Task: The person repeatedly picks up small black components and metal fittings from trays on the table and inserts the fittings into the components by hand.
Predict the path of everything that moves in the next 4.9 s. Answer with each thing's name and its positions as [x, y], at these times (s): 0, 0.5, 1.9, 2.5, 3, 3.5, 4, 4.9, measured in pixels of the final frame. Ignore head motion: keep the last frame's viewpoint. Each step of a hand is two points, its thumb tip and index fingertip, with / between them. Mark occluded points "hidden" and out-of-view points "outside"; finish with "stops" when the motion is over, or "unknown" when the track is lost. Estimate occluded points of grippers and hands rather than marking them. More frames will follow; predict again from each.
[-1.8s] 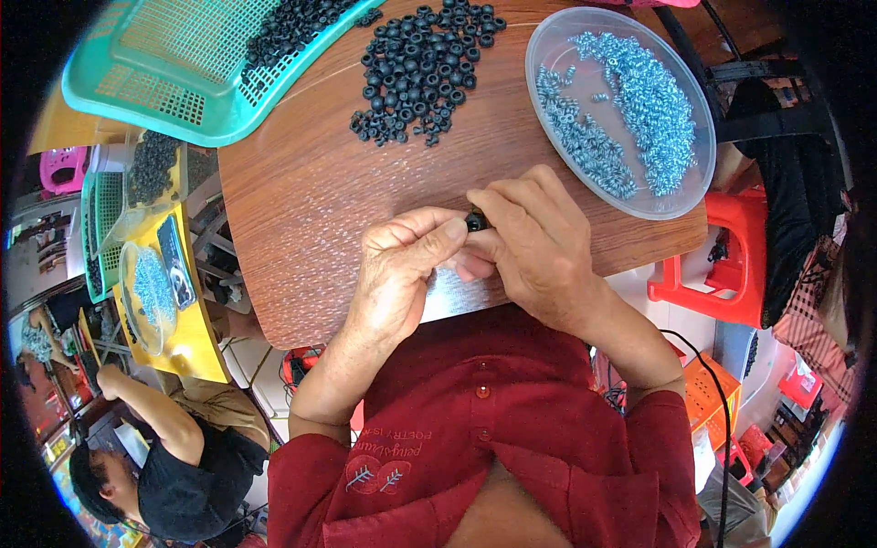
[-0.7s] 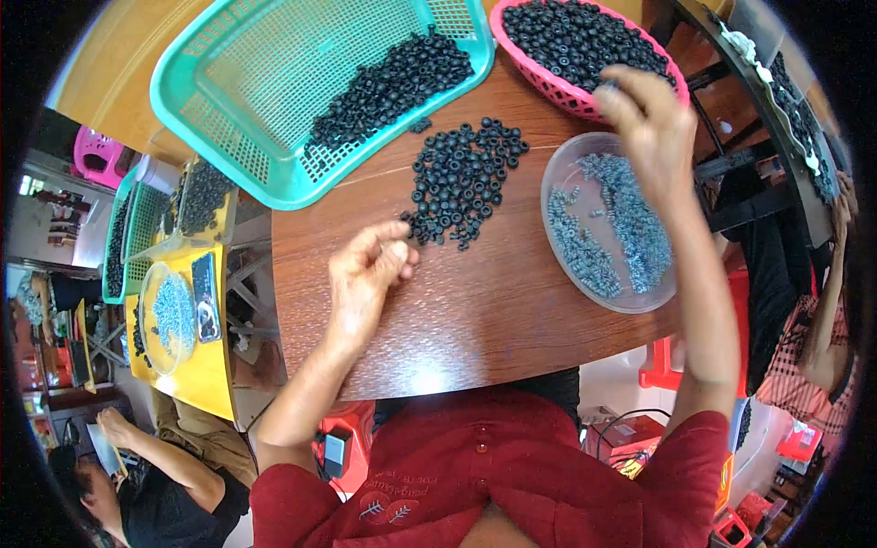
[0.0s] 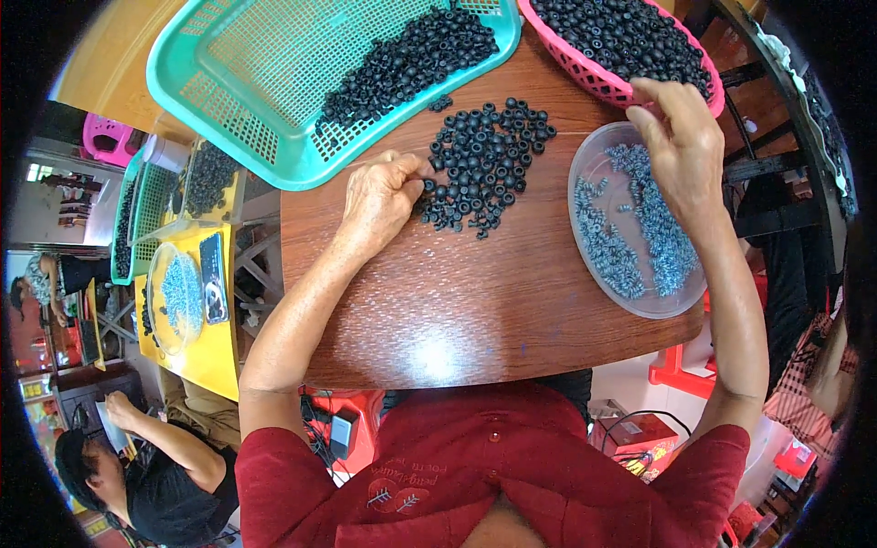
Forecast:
round black plastic component: hidden hidden [474, 282] [477, 311] [473, 309] [477, 309] [479, 311] [474, 291]
left hand: [419, 188]/[426, 178] [424, 187]/[423, 177] [468, 286]/[472, 266] [478, 323]/[469, 304] [471, 324]/[466, 307] [476, 326]/[473, 305] [477, 326]/[477, 304] [462, 290]/[480, 288]
right hand: [641, 111]/[640, 86] [628, 189]/[632, 172] [499, 295]/[499, 275] [496, 317]/[494, 304] [495, 318]/[499, 307] [499, 313]/[502, 299] [496, 315]/[497, 299] [485, 325]/[485, 320]

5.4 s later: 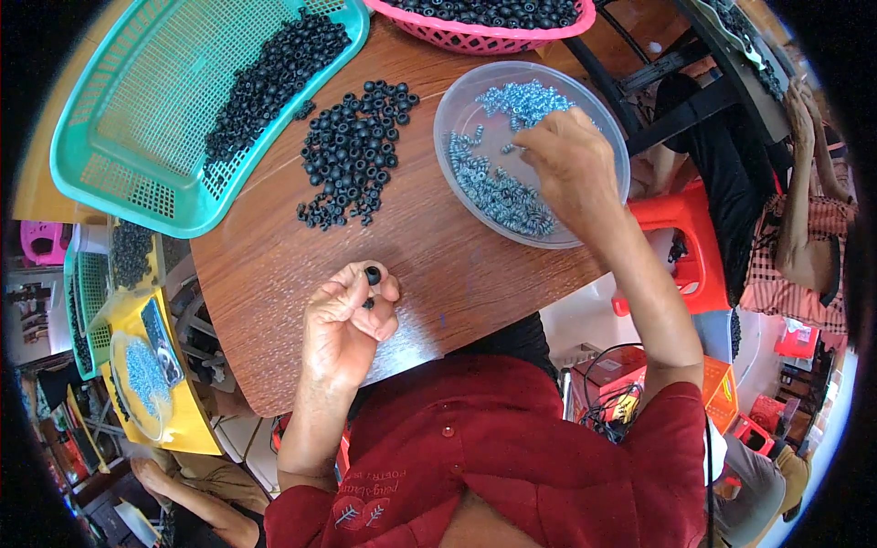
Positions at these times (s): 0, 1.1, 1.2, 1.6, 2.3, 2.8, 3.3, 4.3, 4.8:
round black plastic component: [371, 275] [403, 278] [403, 278] [403, 278] [406, 279] [407, 281] [408, 283] [419, 298] [388, 268]
small black plastic cap: [369, 303] hidden hidden hidden hidden hidden hidden [379, 321] [386, 303]
left hand: [350, 275]/[374, 275] [393, 277]/[407, 276] [392, 276]/[407, 276] [394, 279]/[404, 276] [395, 278]/[407, 276] [397, 279]/[410, 277] [399, 282]/[410, 279] [421, 310]/[419, 286] [368, 271]/[390, 267]
right hand: [533, 158]/[522, 146] [493, 114]/[491, 111] [487, 112]/[487, 110] [508, 99]/[504, 94] [502, 121]/[505, 117] [501, 118]/[517, 126] [512, 117]/[521, 116] [435, 301]/[445, 297] [444, 275]/[439, 262]

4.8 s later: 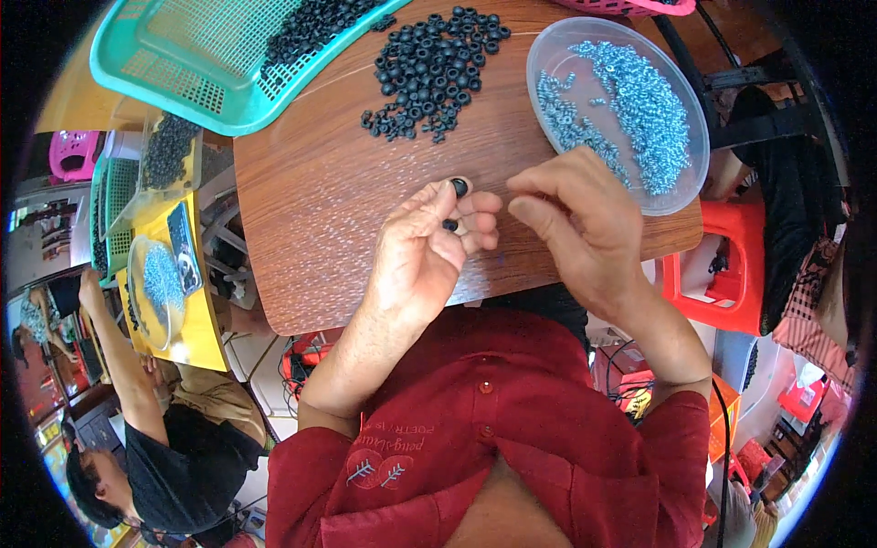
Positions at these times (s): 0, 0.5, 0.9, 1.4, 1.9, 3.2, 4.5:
round black plastic component: [459, 186] [449, 179] [464, 196] [453, 197] [461, 208] [466, 230] [464, 233]
small black plastic cap: [449, 225] [464, 215] [478, 206] [468, 211] [474, 204] hidden hidden
left hand: [436, 185]/[461, 186] [427, 186]/[450, 180] [457, 205]/[456, 187] [440, 208]/[446, 191] [455, 218]/[456, 193] [461, 241]/[464, 217] [460, 240]/[462, 221]
right hand: [524, 204]/[524, 188] [457, 240]/[450, 215] [490, 220]/[490, 203] [479, 225]/[483, 205] [481, 216]/[486, 202] [479, 237]/[475, 223] [472, 241]/[469, 219]

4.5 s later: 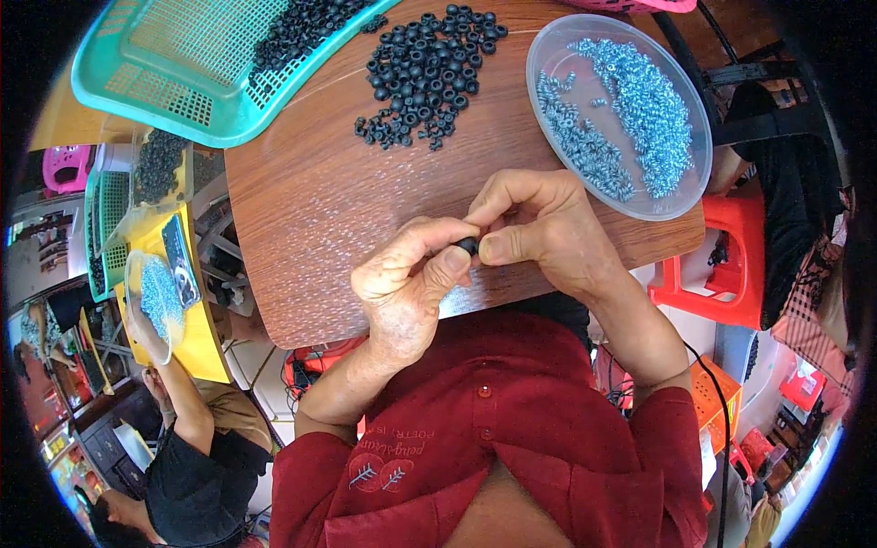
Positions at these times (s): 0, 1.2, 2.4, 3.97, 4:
round black plastic component: [467, 247] [452, 223] hidden hidden hidden
left hand: [463, 255]/[465, 234] [422, 223]/[437, 229] [356, 71]/[355, 62] [392, 144]/[395, 134] [403, 161]/[407, 151]
right hand: [477, 255]/[472, 233] [454, 246]/[459, 201] unknown

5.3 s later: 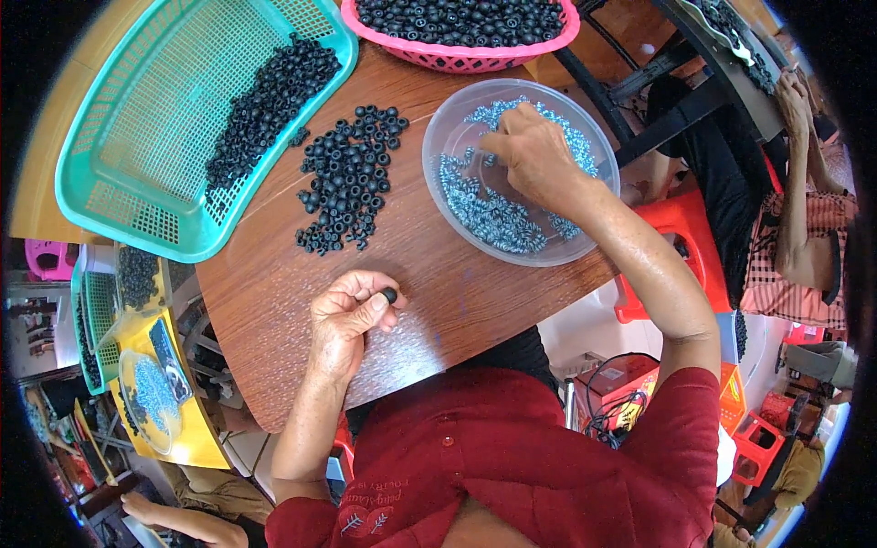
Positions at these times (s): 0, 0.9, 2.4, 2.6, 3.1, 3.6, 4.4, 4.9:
round black plastic component: [388, 295] [393, 296] [354, 314] [351, 311] [366, 311] [383, 334] [349, 315] [352, 289]
left hand: [385, 297]/[389, 287] [392, 299]/[395, 288] [339, 321]/[352, 296] [339, 319]/[351, 293] [361, 324]/[360, 300] [377, 345]/[382, 322] [342, 323]/[349, 306] [349, 297]/[351, 284]
right hand: [503, 159]/[494, 152] [490, 146]/[486, 138] [388, 324]/[391, 308] [387, 322]/[390, 305] [386, 326]/[387, 316] [394, 342]/[402, 317] [371, 253]/[365, 248] [369, 318]/[361, 310]

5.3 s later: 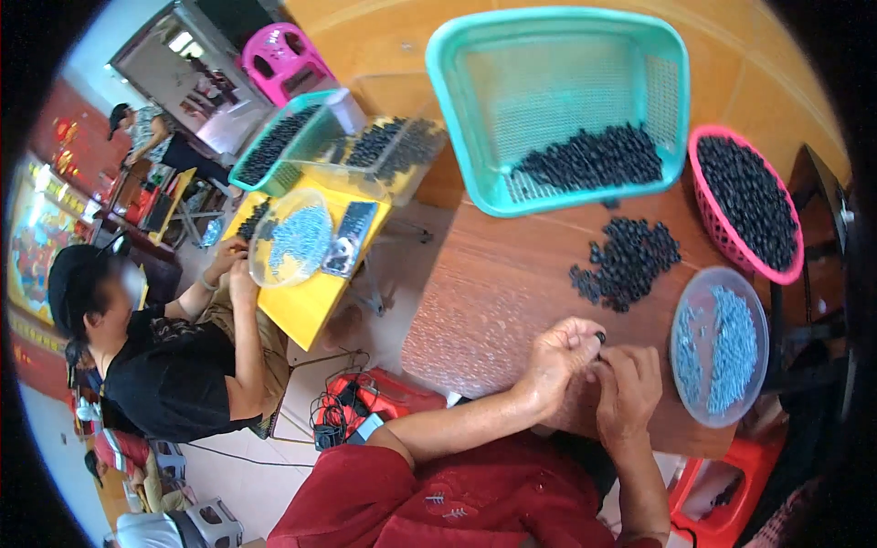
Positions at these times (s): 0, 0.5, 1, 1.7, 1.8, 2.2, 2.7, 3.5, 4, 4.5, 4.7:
round black plastic component: [599, 337] [608, 344] [605, 354] [606, 361] [606, 363] [606, 360] [606, 358] [613, 345] [605, 350] [608, 356] [605, 363]
left hand: [595, 343]/[598, 334] [602, 348]/[608, 335] [598, 361]/[604, 344] [599, 362]/[602, 354] [598, 361]/[601, 357] [603, 348]/[605, 348] [598, 356]/[603, 367] [604, 342]/[611, 347] [597, 356]/[603, 356] [599, 368]/[610, 364] [596, 369]/[604, 365]
right hand: [601, 365]/[606, 357] [624, 357]/[627, 347] [615, 363]/[623, 353] [616, 370]/[614, 358] [611, 372]/[613, 358] [595, 372]/[616, 344] [599, 370]/[615, 347] [605, 357]/[621, 332] [616, 370]/[615, 339] [615, 370]/[617, 355] [606, 380]/[612, 362]

